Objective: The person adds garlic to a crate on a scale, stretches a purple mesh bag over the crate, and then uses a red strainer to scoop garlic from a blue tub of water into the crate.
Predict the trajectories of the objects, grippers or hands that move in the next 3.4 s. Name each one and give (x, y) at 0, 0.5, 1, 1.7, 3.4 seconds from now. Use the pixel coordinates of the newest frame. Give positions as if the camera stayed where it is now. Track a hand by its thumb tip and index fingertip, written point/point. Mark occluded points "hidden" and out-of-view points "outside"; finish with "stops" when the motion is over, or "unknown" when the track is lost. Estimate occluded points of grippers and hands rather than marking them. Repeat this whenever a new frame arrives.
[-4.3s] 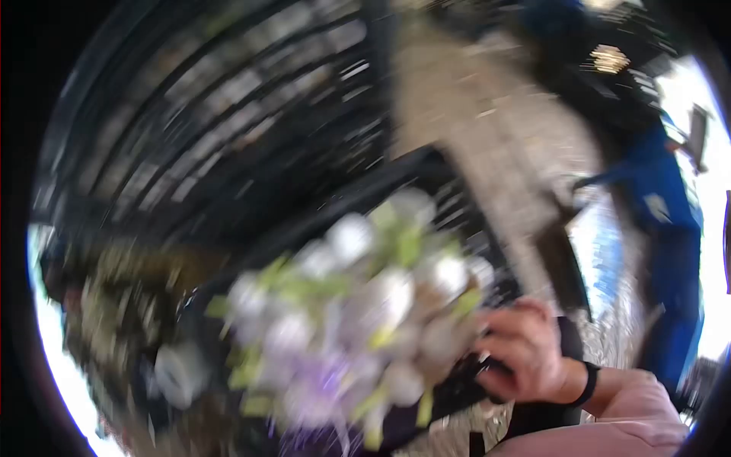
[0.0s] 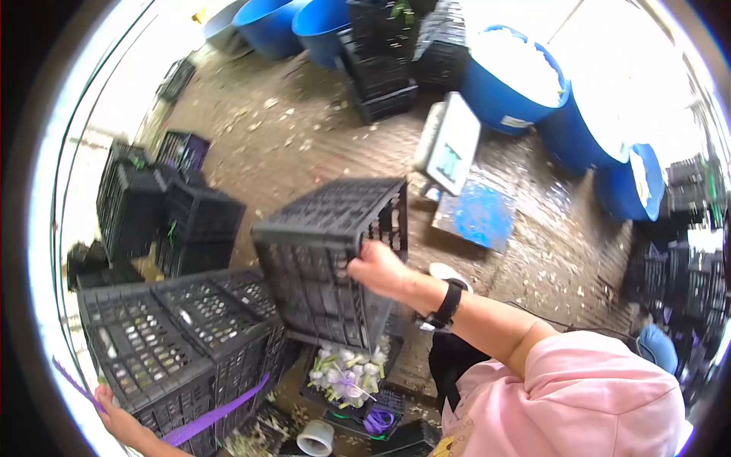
purple mesh bag: (211, 418) (381, 439) (554, 390) (654, 312) (653, 345)
black plastic crate: (331, 263) (565, 251) (655, 242) (576, 213) (576, 213)

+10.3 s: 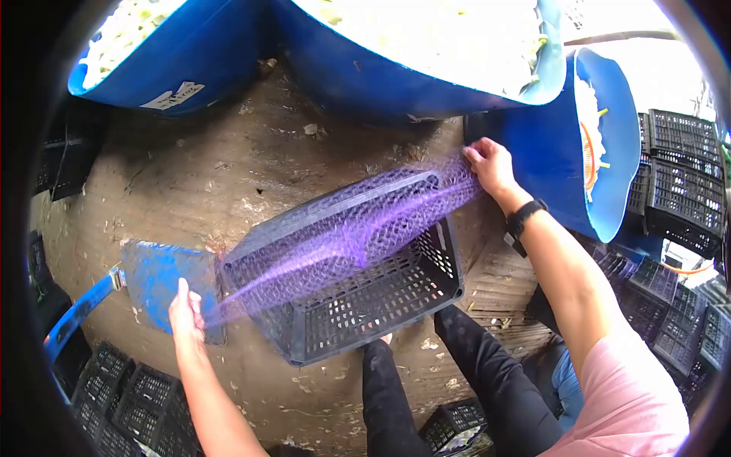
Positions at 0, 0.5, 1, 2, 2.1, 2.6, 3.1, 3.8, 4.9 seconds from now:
purple mesh bag: (354, 242) (350, 263) (360, 262) (349, 272) (347, 272) (346, 268) (382, 248) stops
black plastic crate: (346, 268) (346, 268) (346, 268) (351, 267) (350, 266) (349, 265) (380, 250) stops
red strainer: (587, 158) (587, 158) (587, 158) (587, 158) (587, 158) (587, 158) (580, 151) (601, 174) (444, 5)
left hand: (180, 277)/(191, 297) (240, 338)/(242, 337) (295, 356)/(298, 351) (269, 333)/(277, 327) (255, 331)/(263, 327) (239, 310)/(223, 307) (416, 27)/(394, 2) (466, 43)/(444, 25) outside
right hand: (466, 152)/(472, 156) (477, 250)/(479, 250) (470, 293)/(468, 295) (460, 270)/(455, 267) (462, 263)/(455, 255) (501, 245)/(497, 223) (571, 112)/(566, 107) (640, 160)/(631, 166) (466, 4)/(461, 7)

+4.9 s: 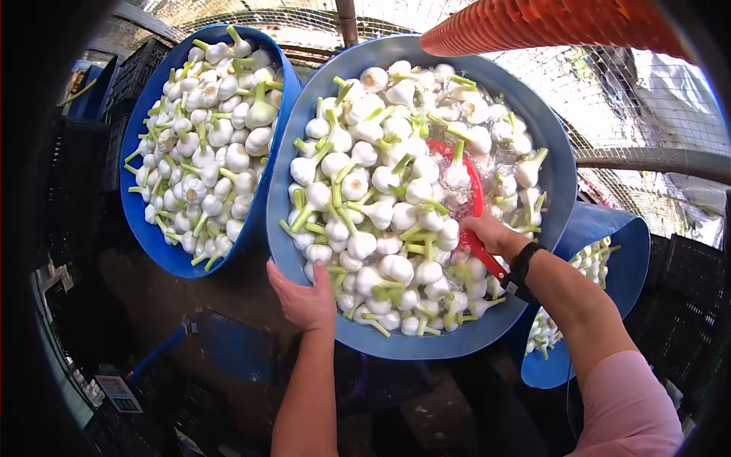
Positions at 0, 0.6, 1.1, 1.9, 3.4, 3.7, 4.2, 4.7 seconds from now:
red strainer: (451, 194) (412, 196) (447, 298) (521, 239) (434, 242) (429, 335) (424, 355) (461, 221)
scoop of garlic bulbs: hidden (409, 195) (436, 331) (333, 398) (333, 398) (333, 398) hidden hidden
scoop of garlic bulbs: hidden hidden hidden hidden (432, 256) (415, 368) (338, 408) hidden
left hand: (319, 263)/(270, 260) (315, 261)/(268, 259) (272, 338)/(280, 307) (323, 319)/(297, 309) (321, 290)/(292, 294) (274, 375)/(279, 354) (300, 410)/(301, 396) (333, 292)/(294, 300)
right hand: (461, 222)/(460, 215) (454, 229)/(441, 224) (472, 381)/(460, 365) (533, 289)/(563, 258) (478, 302)/(464, 291) (449, 412)/(443, 397) (441, 413)/(456, 393) (486, 251)/(497, 219)

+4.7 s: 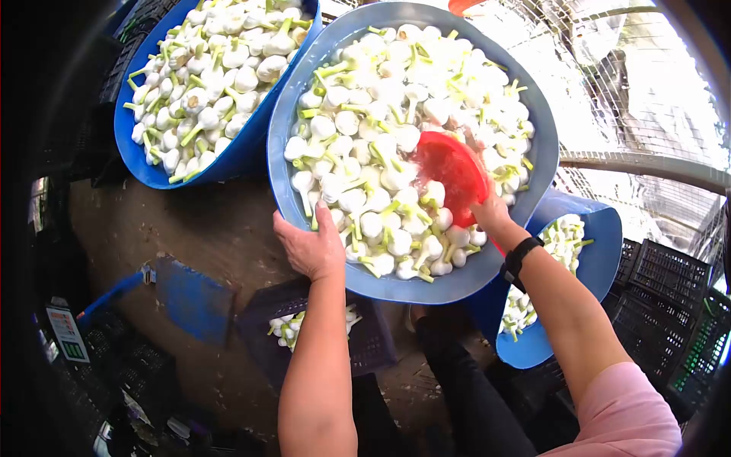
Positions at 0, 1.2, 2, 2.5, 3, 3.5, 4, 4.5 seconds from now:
red strainer: (448, 177) (466, 202) (389, 366) (354, 344) (507, 218) (441, 165) (394, 160) (436, 166)
scoop of garlic bulbs: hidden (424, 201) (379, 345) (290, 364) hidden hidden hidden hidden
large garlic bulb: hidden hidden (263, 429) (283, 386) hidden hidden hidden hidden
scoop of garlic bulbs: hidden hidden hidden hidden hidden hidden (385, 172) (418, 162)
left hand: (321, 205)/(276, 212) (444, 220)/(409, 181) (233, 422)/(226, 405) (255, 391)/(251, 381) (265, 320)/(246, 304) (317, 198)/(274, 206) (308, 201)/(273, 208) (308, 198)/(275, 206)
right hand: (472, 202)/(484, 175) (501, 249)/(489, 226) (422, 403)/(416, 388) (378, 380)/(399, 357) (513, 256)/(520, 246) (447, 195)/(445, 193) (432, 186)/(423, 183) (481, 205)/(468, 196)

